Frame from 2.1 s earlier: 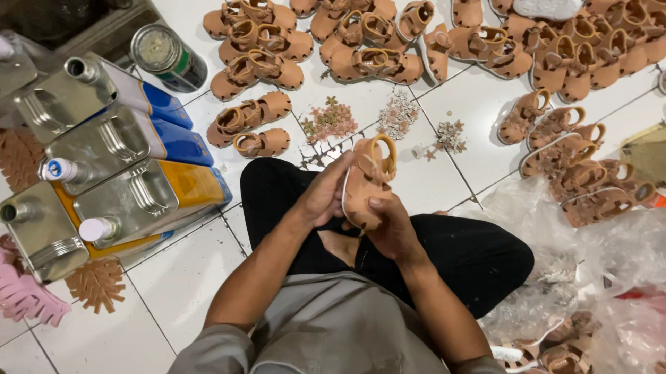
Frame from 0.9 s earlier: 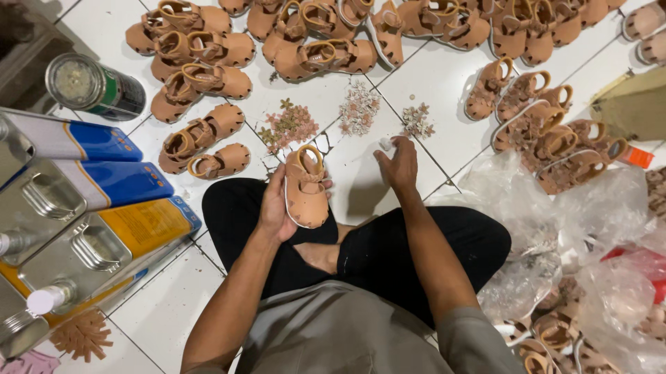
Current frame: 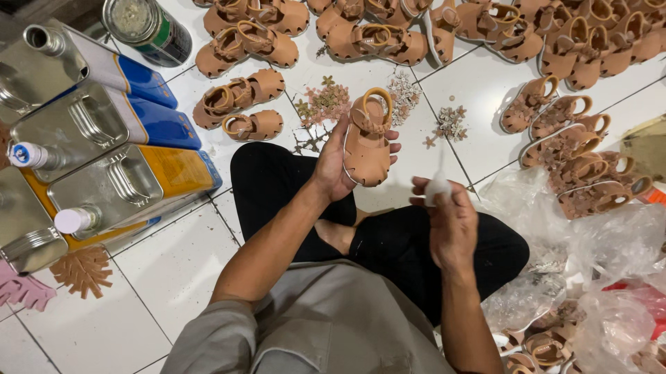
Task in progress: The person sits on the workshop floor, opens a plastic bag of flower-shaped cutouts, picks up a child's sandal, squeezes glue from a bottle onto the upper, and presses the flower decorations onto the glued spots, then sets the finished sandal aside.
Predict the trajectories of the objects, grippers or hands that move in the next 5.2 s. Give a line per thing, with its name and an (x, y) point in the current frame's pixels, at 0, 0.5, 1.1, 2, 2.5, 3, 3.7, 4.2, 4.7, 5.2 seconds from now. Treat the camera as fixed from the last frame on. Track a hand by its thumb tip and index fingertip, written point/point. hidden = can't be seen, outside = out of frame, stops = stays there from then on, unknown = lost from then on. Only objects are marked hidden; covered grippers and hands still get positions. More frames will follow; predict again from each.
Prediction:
tan child's sandal: (368, 140) (363, 135) (375, 132) (377, 134) (377, 135) stops
small white glue bottle: (438, 188) (438, 188) (429, 194) (422, 190) (423, 191) (423, 193) (421, 188) (426, 190) (423, 190) (433, 191)
left hand: (342, 114)/(384, 120) (331, 113)/(379, 122) (346, 114)/(379, 116) (349, 116)/(377, 116) (350, 117)/(378, 118) stops
right hand: (444, 193)/(434, 185) (438, 196)/(443, 183) (427, 196)/(442, 188) (422, 193)/(434, 183) (422, 193)/(435, 185) (422, 195)/(434, 186) (424, 189)/(430, 180) (426, 193)/(433, 180) (423, 192)/(429, 179) (433, 195)/(439, 182)

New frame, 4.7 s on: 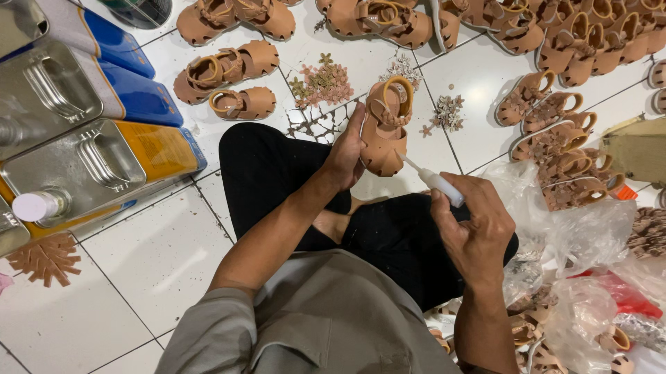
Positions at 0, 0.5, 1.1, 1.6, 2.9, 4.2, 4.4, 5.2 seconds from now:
tan child's sandal: (386, 128) (382, 127) (382, 130) (382, 130) (362, 130) (306, 119) (296, 118) (294, 118)
small white glue bottle: (439, 186) (445, 186) (443, 188) (442, 186) (442, 163) (413, 116) stops
left hand: (358, 108)/(386, 109) (355, 106)/(386, 106) (357, 109)/(391, 115) (357, 109)/(392, 117) (338, 107)/(373, 118) (277, 101)/(315, 104) (265, 101)/(301, 99) (265, 105)/(296, 101)
right hand: (436, 187)/(445, 175) (443, 189)/(451, 177) (441, 192)/(448, 180) (439, 191)/(447, 179) (435, 170)/(438, 160) (348, 112)/(355, 102) (333, 96)/(341, 86) (335, 95)/(339, 94)

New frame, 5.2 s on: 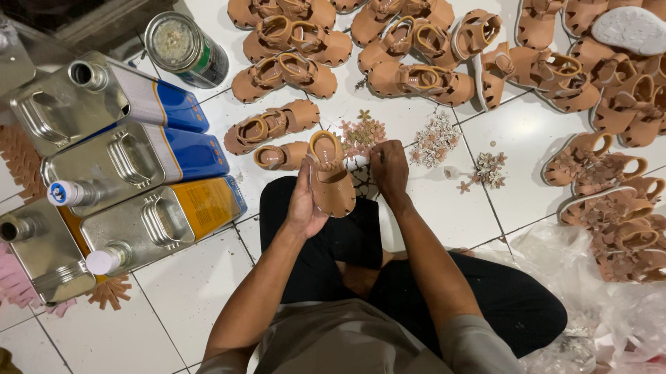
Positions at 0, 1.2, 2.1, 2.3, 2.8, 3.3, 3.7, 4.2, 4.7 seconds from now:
tan child's sandal: (330, 176) (377, 191) (376, 196) (377, 197) (380, 205) (394, 230) (391, 242) (351, 207) (385, 247)
tan flower cutout: (376, 154) (386, 226) (384, 222) (383, 221) (383, 224) (373, 225) (364, 227) (353, 228) hidden
left hand: (304, 164)/(333, 159) (348, 175)/(384, 178) (347, 178)/(386, 182) (348, 179)/(387, 185) (355, 186)/(394, 197) (375, 203)/(406, 210) (374, 212)/(404, 219) (325, 181)/(365, 193) (376, 215)/(397, 233)
right hand: (372, 150)/(375, 150) (392, 230)/(394, 229) (391, 227)/(392, 229) (392, 226)/(393, 229) (405, 234)/(409, 233) (392, 259)/(392, 259) (384, 266)/(385, 267) (371, 240)/(367, 226) (380, 274)/(378, 277)

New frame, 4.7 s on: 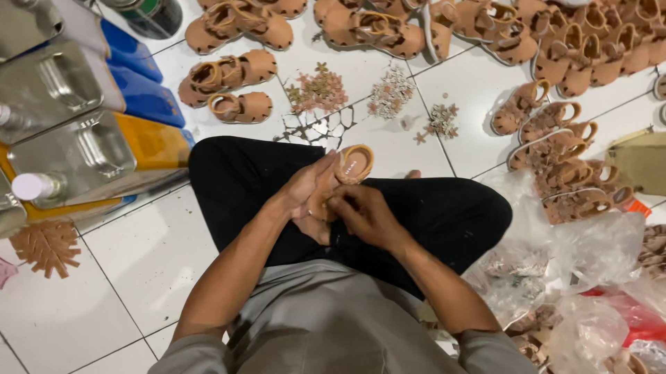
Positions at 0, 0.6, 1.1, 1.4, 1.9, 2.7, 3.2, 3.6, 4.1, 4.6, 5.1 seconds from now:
tan child's sandal: (339, 180) (338, 160) (293, 132) (298, 128) (309, 136) (323, 141) (322, 142) (322, 143) (324, 143) (326, 145) (327, 148)
small white glue bottle: (406, 123) (406, 123) (406, 123) (416, 122) (404, 150) (373, 141) (372, 142) (371, 144) (372, 145) (374, 144) (379, 144)
left hand: (330, 150)/(352, 170) (327, 130)/(347, 145) (271, 112)/(306, 119) (271, 113)/(300, 112) (287, 112)/(307, 117) (305, 125)/(307, 115) (304, 124)/(308, 117) (305, 125)/(309, 118) (307, 126)/(310, 120) (307, 127)/(313, 123) (307, 127)/(316, 126)
right hand: (333, 202)/(332, 208) (330, 180)/(332, 185) (398, 136)/(419, 127) (402, 117)/(417, 115) (405, 150)/(401, 145) (373, 145)/(378, 131) (371, 146)/(376, 132) (372, 147)/(377, 134) (374, 148)/(377, 135) (376, 148)/(381, 136) (376, 146)/(387, 134)

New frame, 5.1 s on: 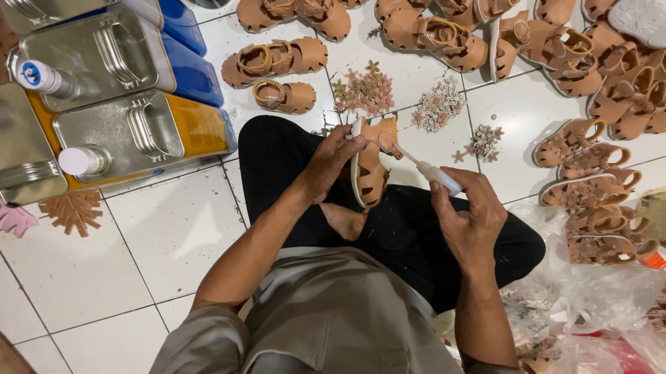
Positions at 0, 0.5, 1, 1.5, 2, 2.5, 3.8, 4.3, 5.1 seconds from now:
tan child's sandal: (373, 161) (373, 162) (371, 162) (368, 160) (346, 150) (324, 143) (330, 152) (350, 151) (361, 161)
small white glue bottle: (438, 178) (440, 179) (442, 181) (437, 181) (445, 107) (415, 73) stops
tan flower cutout: hidden hidden hidden hidden hidden hidden (392, 112) (403, 123) (375, 146)
left hand: (360, 140)/(362, 133) (361, 142)/(359, 132) (361, 142)/(357, 132) (356, 138)/(354, 131) (332, 130)/(335, 124) (308, 124)/(314, 120) (313, 134)/(321, 128) (336, 132)/(340, 125) (351, 146)/(351, 130)
right hand: (434, 178)/(450, 171) (434, 180)/(450, 173) (433, 182)/(462, 177) (435, 185)/(447, 172) (437, 118)/(446, 114) (407, 79)/(420, 78) (377, 105)/(385, 112) (410, 124)/(408, 117) (383, 148)/(389, 148)

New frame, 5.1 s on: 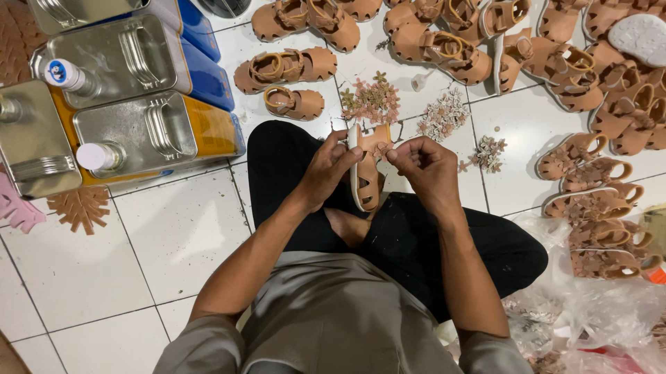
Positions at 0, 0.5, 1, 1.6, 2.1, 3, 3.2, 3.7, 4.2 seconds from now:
tan child's sandal: (367, 166) (367, 168) (367, 168) (370, 171) (375, 178) (374, 193) (379, 195) (389, 179) (387, 167)
tan flower cutout: (382, 152) (381, 154) (381, 154) (383, 157) (386, 168) (393, 189) (397, 189) hidden hidden
left hand: (359, 150)/(358, 135) (360, 152)/(357, 136) (361, 153)/(357, 135) (365, 154)/(358, 137) (374, 164)/(371, 144) (375, 180)/(379, 158) (380, 184)/(383, 159) (390, 174)/(386, 141) (389, 161)/(385, 134)
right hand: (390, 154)/(395, 154) (392, 155)/(396, 155) (390, 155)/(395, 155) (393, 158)/(405, 148) (391, 170)/(386, 166) (399, 194)/(394, 187) (399, 190)/(396, 189) (408, 175)/(402, 174) (405, 169)/(398, 164)

